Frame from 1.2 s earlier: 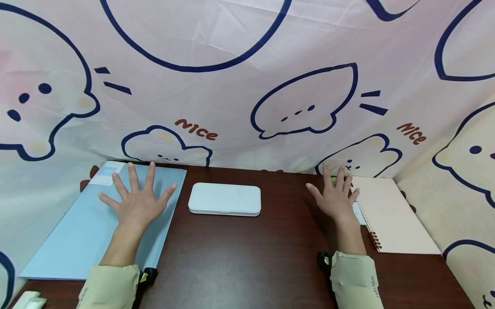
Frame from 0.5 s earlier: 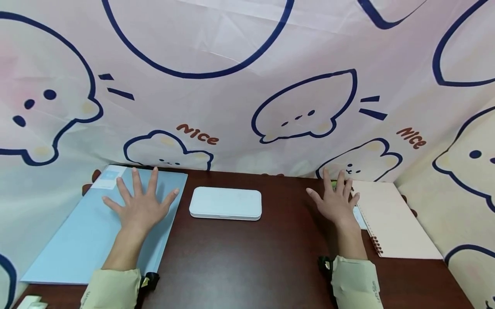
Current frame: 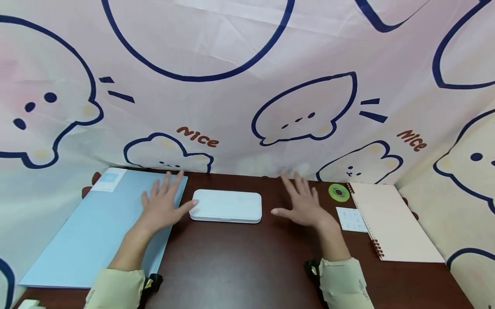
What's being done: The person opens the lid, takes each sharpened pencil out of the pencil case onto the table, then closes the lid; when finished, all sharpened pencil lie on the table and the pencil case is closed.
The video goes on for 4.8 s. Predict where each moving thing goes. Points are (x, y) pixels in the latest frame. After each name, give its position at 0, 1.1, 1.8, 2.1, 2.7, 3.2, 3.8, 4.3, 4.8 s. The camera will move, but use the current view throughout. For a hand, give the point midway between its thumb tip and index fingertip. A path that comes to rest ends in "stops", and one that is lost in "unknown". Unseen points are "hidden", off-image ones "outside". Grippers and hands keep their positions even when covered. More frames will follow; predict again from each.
white hinged pencil case: (226, 206) (226, 206) (225, 206) (226, 205) (227, 205) (229, 203) (231, 199) stops
left hand: (184, 185) (206, 201) stops
right hand: (272, 190) (238, 205) (240, 206) (240, 206) (241, 204) (244, 198) (257, 178) (260, 186) (260, 195)

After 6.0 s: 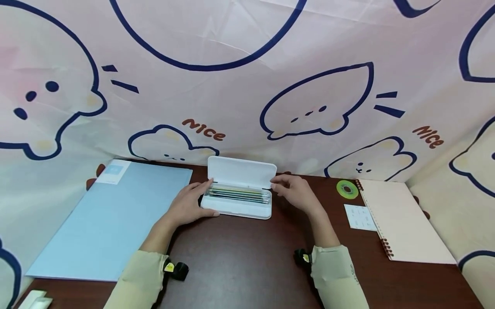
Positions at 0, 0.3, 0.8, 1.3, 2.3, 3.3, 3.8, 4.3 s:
dark blue pencil: (237, 198) (237, 198) (237, 198) (237, 199) (299, 186) (301, 195) stops
right hand: (266, 184) (259, 189) (256, 198) (256, 203) (314, 191) (316, 198) (312, 197) (312, 195)

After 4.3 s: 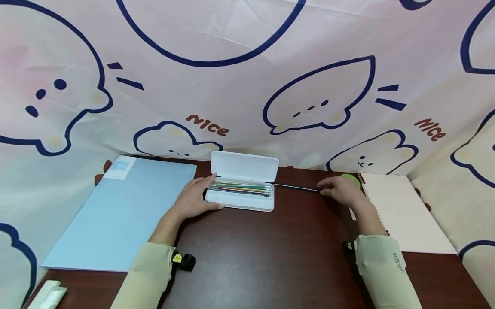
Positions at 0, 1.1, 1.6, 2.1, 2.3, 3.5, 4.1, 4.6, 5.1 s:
teal pencil: hidden (240, 189) (240, 189) (240, 190) (239, 192) (291, 178) (308, 184) (302, 186) (300, 186)
right hand: (314, 190) (267, 188) (257, 195) (258, 198) (258, 197) (307, 181) (325, 187) (319, 186) (310, 189)

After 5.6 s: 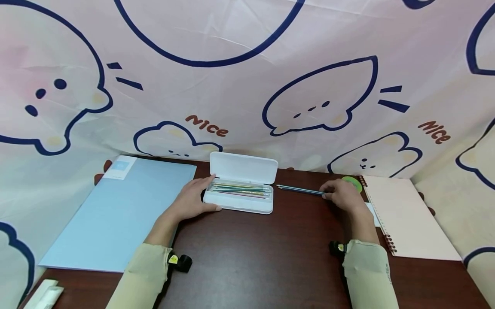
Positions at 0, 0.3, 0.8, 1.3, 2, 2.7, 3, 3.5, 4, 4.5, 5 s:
right hand: (317, 194) (316, 194) (315, 196) (318, 195) (318, 195) (307, 184) (286, 181) (260, 183) (255, 195) (257, 197) (262, 191)

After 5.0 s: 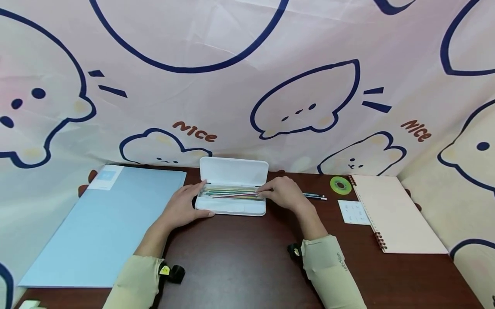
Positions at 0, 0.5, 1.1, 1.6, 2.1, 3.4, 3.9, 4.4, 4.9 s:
red pencil: (237, 196) (262, 182) (295, 187) (298, 197) (297, 196) (288, 197) stops
right hand: (253, 194) (278, 187) (310, 194) (315, 199) (315, 198) (306, 190) (275, 192) (270, 189) (252, 192)

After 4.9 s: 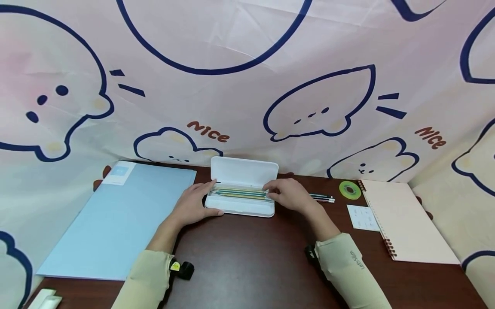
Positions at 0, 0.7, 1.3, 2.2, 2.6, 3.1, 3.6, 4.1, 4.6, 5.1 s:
yellow pencil: (241, 197) (240, 199) (239, 195) (240, 195) (262, 196) (292, 195) (306, 199) stops
right hand: (261, 193) (260, 200) (260, 198) (261, 196) (271, 192) (300, 194) (322, 200) (319, 203) (319, 203) (319, 199)

